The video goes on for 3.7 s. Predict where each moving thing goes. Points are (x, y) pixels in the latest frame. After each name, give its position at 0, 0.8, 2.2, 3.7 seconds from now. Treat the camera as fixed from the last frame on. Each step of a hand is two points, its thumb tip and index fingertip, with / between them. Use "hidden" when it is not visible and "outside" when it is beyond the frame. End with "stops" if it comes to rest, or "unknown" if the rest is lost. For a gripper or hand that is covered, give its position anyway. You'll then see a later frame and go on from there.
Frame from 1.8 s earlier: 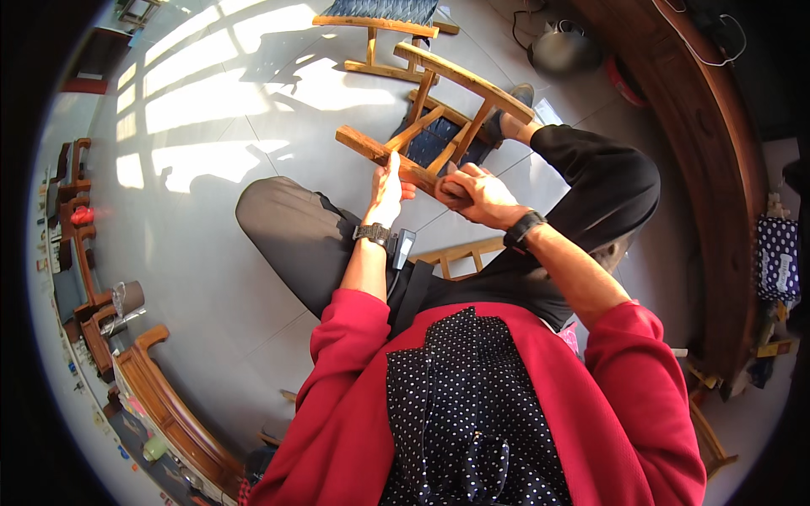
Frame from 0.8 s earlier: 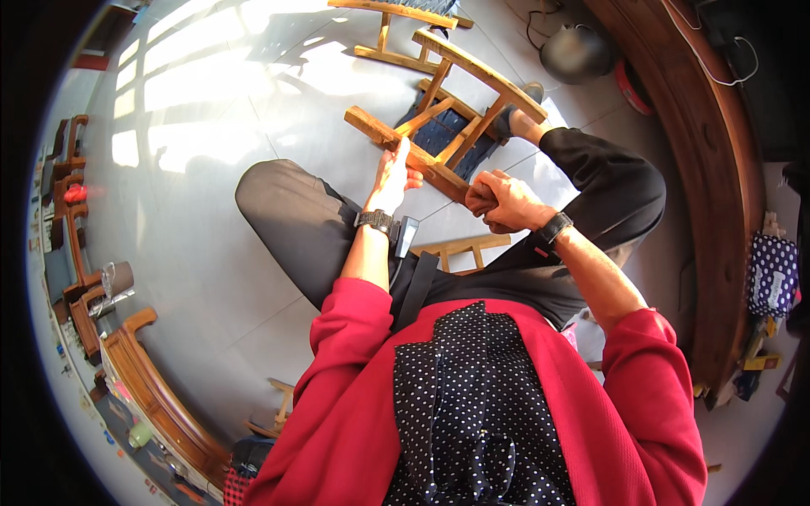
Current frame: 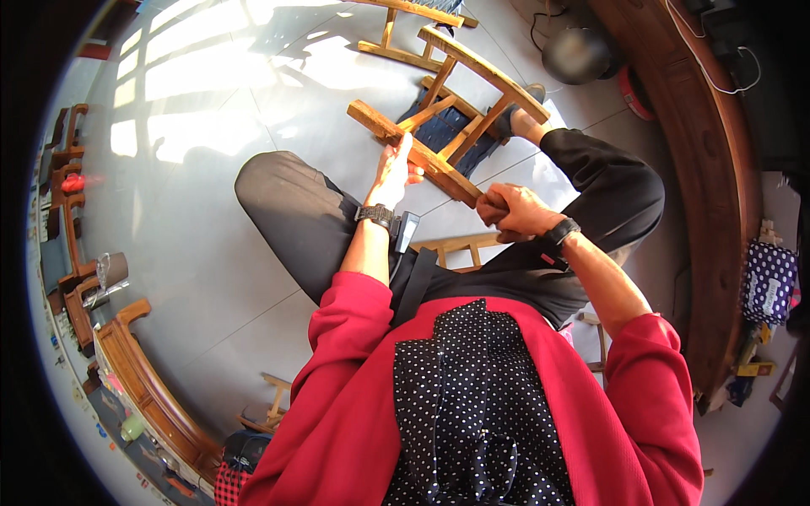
brown wiping cloth: (490, 206) (442, 173) (411, 122) (380, 108)
left hand: (410, 132)/(408, 144) (410, 135)/(412, 145) (411, 134)/(407, 127) (384, 129)/(368, 120)
right hand: (498, 219)/(488, 204) (451, 190)/(435, 181) (444, 199)/(452, 190) (432, 195)/(440, 186)

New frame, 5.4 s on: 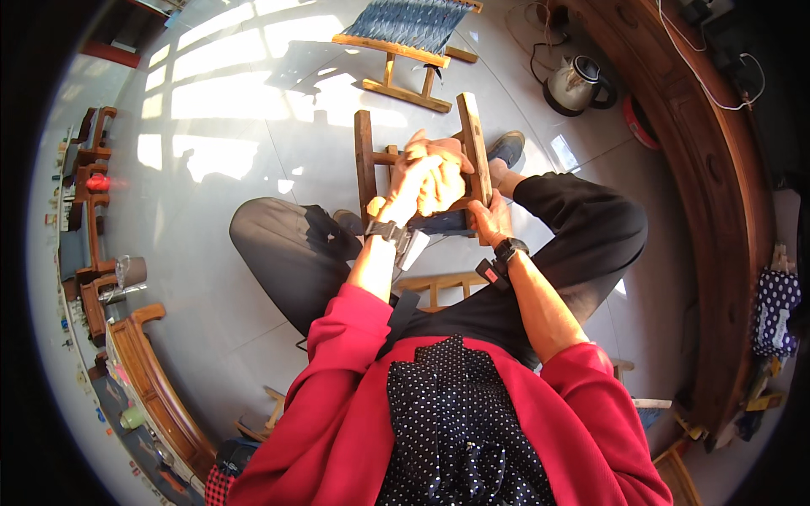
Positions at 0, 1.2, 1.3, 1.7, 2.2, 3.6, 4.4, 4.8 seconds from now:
wooden folding stool with blue woven seat: (411, 177) (415, 172) (412, 170) (415, 171) (432, 177) (432, 172) (426, 166) (411, 164)
brown wiping cloth: (438, 171) (471, 144) (459, 109) (469, 148) (458, 89) (457, 90) (444, 67) (460, 105)
left hand: (438, 166)/(443, 140) (481, 151)/(473, 134) (477, 119)/(475, 114) (479, 157)/(467, 134) (474, 98)/(466, 93) (474, 96)/(469, 91) (458, 68)/(452, 68) (478, 117)/(474, 105)
right hand: (469, 201)/(477, 199) (462, 209)/(469, 196) (463, 210)/(469, 197) (467, 195)/(467, 199) (483, 183)/(467, 199) stops

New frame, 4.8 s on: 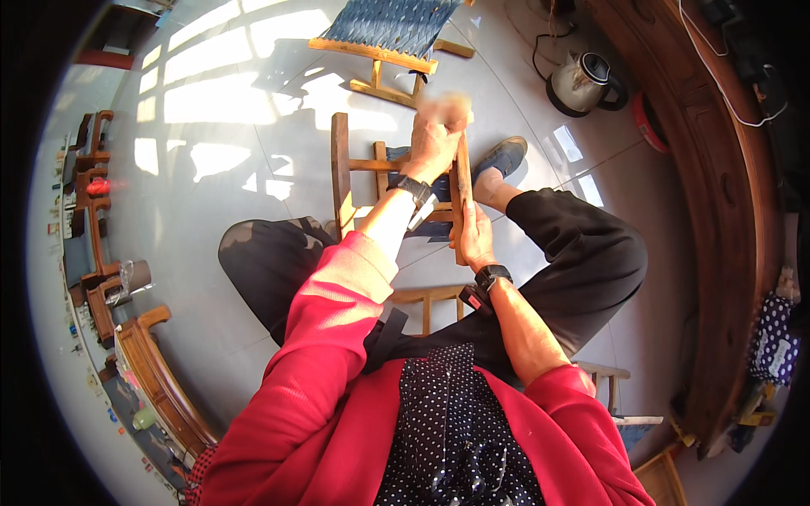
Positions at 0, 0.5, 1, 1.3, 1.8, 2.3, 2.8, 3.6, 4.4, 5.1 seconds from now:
brown wiping cloth: (449, 113) (467, 174) (465, 191) (455, 147) (467, 215) (457, 139) (463, 235) (461, 203) (466, 185) (457, 210)
left hand: (469, 126)/(465, 112) (468, 181)/(465, 157) (466, 202)/(464, 178) (460, 159)/(454, 134) (463, 222)/(466, 200) (457, 152)/(453, 125) (452, 246)/(464, 223) (460, 211)/(463, 188) (465, 198)/(468, 175) (463, 226)/(466, 213)
right hand: (469, 199)/(453, 210) (476, 199)/(455, 215) (482, 201)/(457, 214) (473, 198)/(453, 213) (479, 188)/(471, 189) (486, 146)/(477, 151) (452, 132)/(448, 137) (451, 133)/(450, 135) stops

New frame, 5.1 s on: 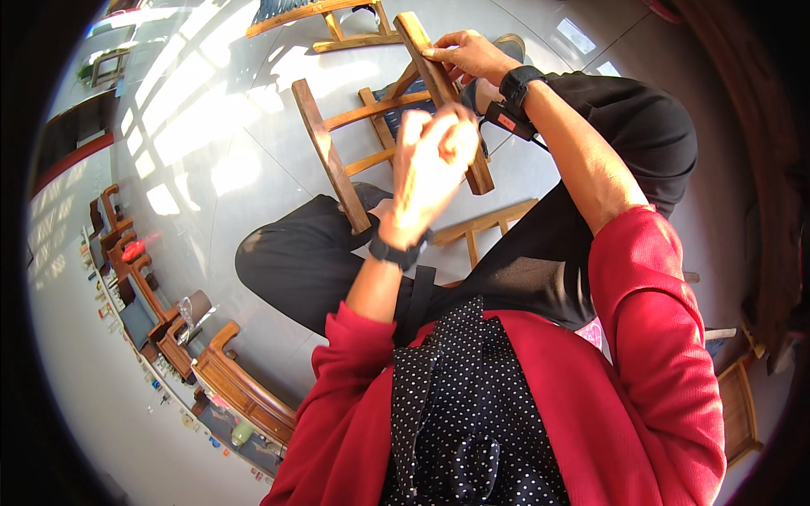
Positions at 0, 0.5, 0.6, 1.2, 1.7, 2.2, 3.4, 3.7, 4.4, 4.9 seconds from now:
brown wiping cloth: (458, 133) (491, 213) (475, 201) (436, 117) (403, 91) (402, 92) (423, 127) (410, 105) (407, 101) (432, 130)
left hand: (470, 148)/(469, 133) (484, 228)/(491, 200) (475, 212)/(474, 188) (449, 131)/(428, 109) (416, 97)/(414, 95) (413, 90)/(415, 83) (431, 141)/(420, 131) (421, 120)/(420, 114) (415, 104)/(416, 103) (435, 130)/(424, 137)

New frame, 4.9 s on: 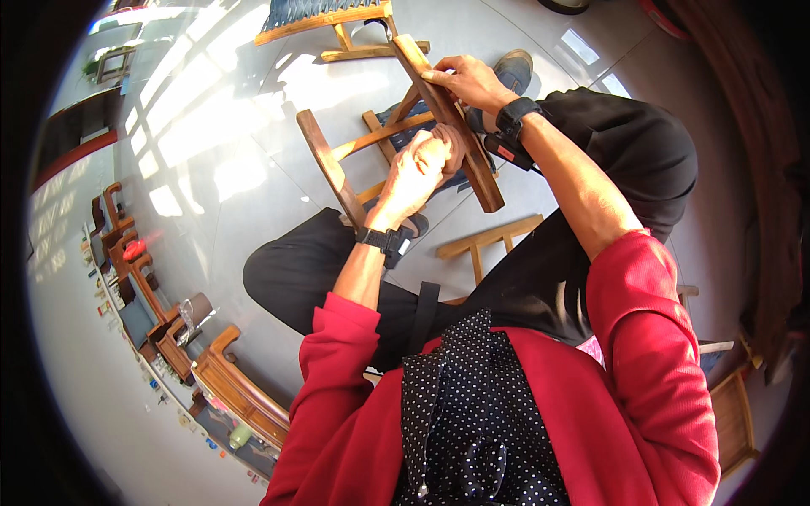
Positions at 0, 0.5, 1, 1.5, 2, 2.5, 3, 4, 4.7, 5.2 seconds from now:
wooden folding stool with blue woven seat: (396, 148) (407, 152) (401, 150) (414, 149) (403, 150) (400, 148) (402, 151) (392, 145) (402, 143) (401, 142)
brown wiping cloth: (442, 149) (384, 101) (469, 154) (407, 58) (485, 184) (460, 169) (493, 193) (461, 118) (375, 31) (433, 68)
left hand: (445, 149)/(434, 156) (391, 101)/(386, 87) (471, 167)/(465, 144) (420, 84)/(404, 56) (468, 204)/(484, 178) (457, 192)/(461, 162) (474, 209)/(488, 186) (466, 134)/(460, 105) (407, 39)/(392, 28) (430, 84)/(429, 58)
right hand: (421, 73)/(433, 75) (421, 70)/(432, 73) (441, 46)/(439, 72) (445, 41)/(437, 64) (412, 62)/(430, 47) (409, 62)/(426, 49) (408, 62)/(428, 50) (444, 161)/(458, 150) (444, 169)/(460, 151) (444, 169)/(458, 152)

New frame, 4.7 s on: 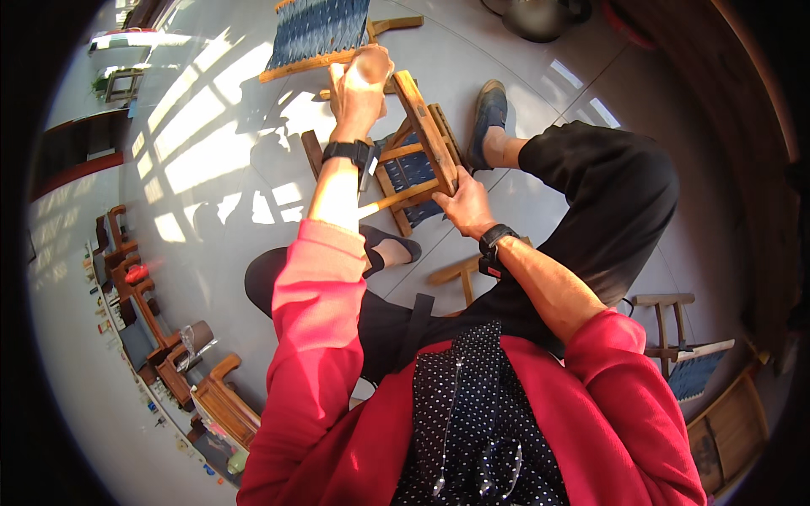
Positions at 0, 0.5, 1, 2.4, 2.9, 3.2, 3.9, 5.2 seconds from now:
wooden folding stool with blue woven seat: (395, 173) (394, 172) (396, 173) (393, 172) (384, 172) (394, 170) (396, 183) (391, 189)
brown wiping cloth: (368, 70) (421, 103) (404, 99) (408, 96) (405, 115) (391, 74) (387, 98) (385, 135)
left hand: (396, 76)/(383, 66) (419, 117)/(416, 93) (411, 118)/(399, 96) (410, 106)/(403, 87) (411, 118)/(384, 98) (394, 85)/(379, 71) (395, 98)/(380, 89) (374, 110)/(380, 119)

